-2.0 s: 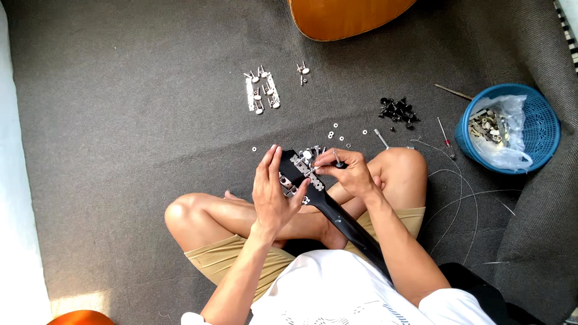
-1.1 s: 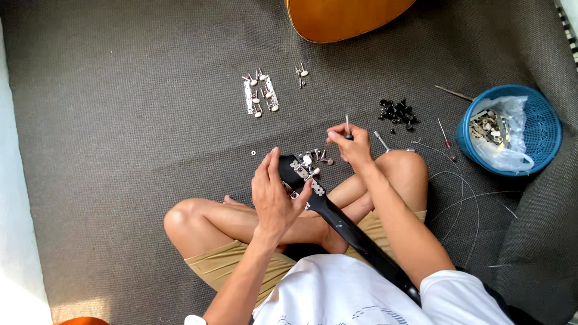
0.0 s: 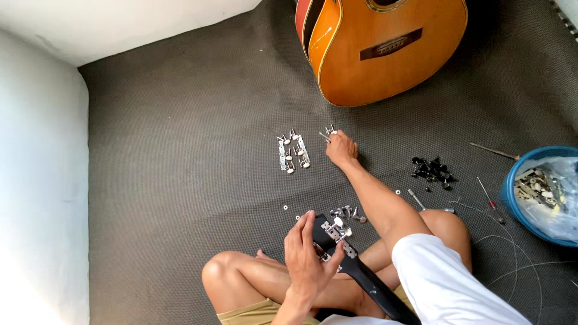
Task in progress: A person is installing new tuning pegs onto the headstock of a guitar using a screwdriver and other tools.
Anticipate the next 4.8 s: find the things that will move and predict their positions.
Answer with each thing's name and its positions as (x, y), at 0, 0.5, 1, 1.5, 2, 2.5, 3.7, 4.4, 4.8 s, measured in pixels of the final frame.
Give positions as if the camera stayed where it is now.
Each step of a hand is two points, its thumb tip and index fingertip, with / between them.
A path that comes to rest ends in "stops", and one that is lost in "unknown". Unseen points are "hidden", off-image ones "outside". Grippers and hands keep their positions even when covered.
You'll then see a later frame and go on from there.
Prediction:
small black guitar: (361, 274) (367, 282) (372, 285) (372, 288) (371, 283) (369, 279) (363, 271) (364, 281) (369, 284)
black-handled screwdriver: (328, 139) (359, 182) (356, 222) (360, 223) (367, 235) (372, 243) hidden (400, 181) (406, 218)
metal tuner string post: hidden (337, 191) (346, 239) hidden hidden hidden hidden hidden hidden
small round tuner gear: (335, 144) (335, 144) (335, 144) (335, 144) (335, 144) (335, 144) hidden (386, 189) (377, 221)
left hand: (340, 240)/(311, 212) (340, 241)/(310, 220) (346, 248)/(287, 237) (343, 249)/(293, 234) (346, 243)/(326, 237) (348, 242)/(328, 231) stops
right hand: (329, 143)/(331, 144) (341, 191)/(338, 183) (344, 238)/(342, 232) (345, 237)/(341, 231) (358, 245)/(345, 233) (354, 243)/(347, 226) (333, 141)/(335, 141) (388, 188)/(389, 185) (382, 219)/(381, 213)

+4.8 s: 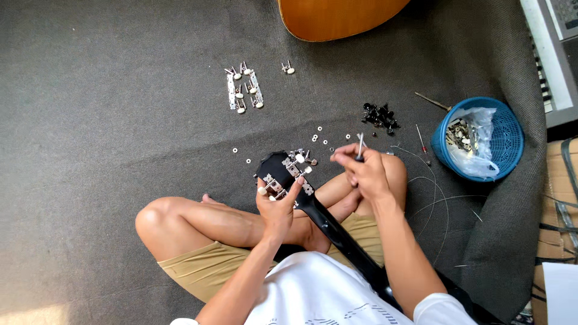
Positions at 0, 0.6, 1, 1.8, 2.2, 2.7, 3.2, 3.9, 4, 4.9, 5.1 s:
black-handled screwdriver: (359, 154) (328, 181) (325, 184) (323, 187) (322, 184) (320, 179) (322, 174) (323, 173) (338, 160) (345, 134) (350, 131)
small round tuner gear: (332, 158) (302, 182) hidden hidden hidden hidden hidden hidden hidden hidden hidden
right hand: (337, 156)/(336, 151) (306, 180)/(305, 176) (305, 181)/(304, 179) (305, 179)/(313, 177) (303, 178)/(306, 172) (299, 179)/(302, 181) (306, 177)/(307, 180) (311, 178)/(307, 177) (321, 161)/(318, 155) (346, 141)/(349, 142) (344, 135)/(346, 136)

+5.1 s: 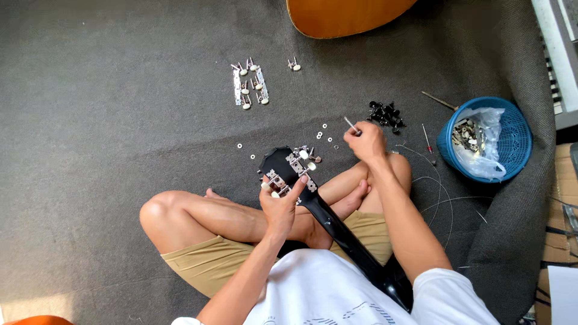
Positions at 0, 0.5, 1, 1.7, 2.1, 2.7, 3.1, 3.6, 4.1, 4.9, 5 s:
black-handled screwdriver: (355, 130) (338, 183) (330, 182) (330, 176) (335, 173) (334, 196) (329, 196) (326, 196) (316, 195) stops
right hand: (349, 135)/(351, 135) (314, 182)/(313, 178) (308, 179)/(307, 177) (309, 181)/(309, 176) (322, 179)/(323, 169) (335, 201)/(335, 197) (329, 198)/(330, 198) (331, 203)/(328, 199) (326, 207)/(312, 202) (324, 206)/(326, 197) (321, 210)/(324, 198)

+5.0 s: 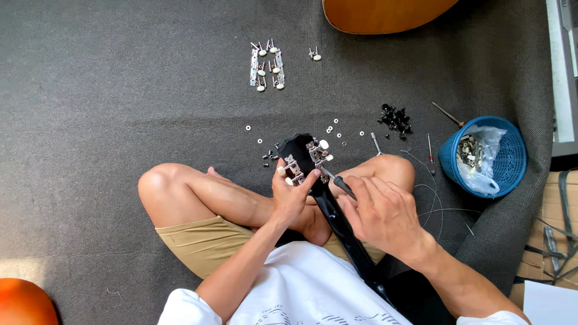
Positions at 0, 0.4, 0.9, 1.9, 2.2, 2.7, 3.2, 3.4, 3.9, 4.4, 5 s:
right hand: (344, 196)/(348, 184) (349, 192)/(354, 183) (348, 194)/(353, 185) (344, 196)/(358, 193) (347, 198)/(354, 188) (347, 197)/(353, 190) (346, 195)/(353, 187) (345, 190)/(358, 196) (339, 189)/(355, 193) (342, 189)/(354, 188) (341, 188)/(352, 177)

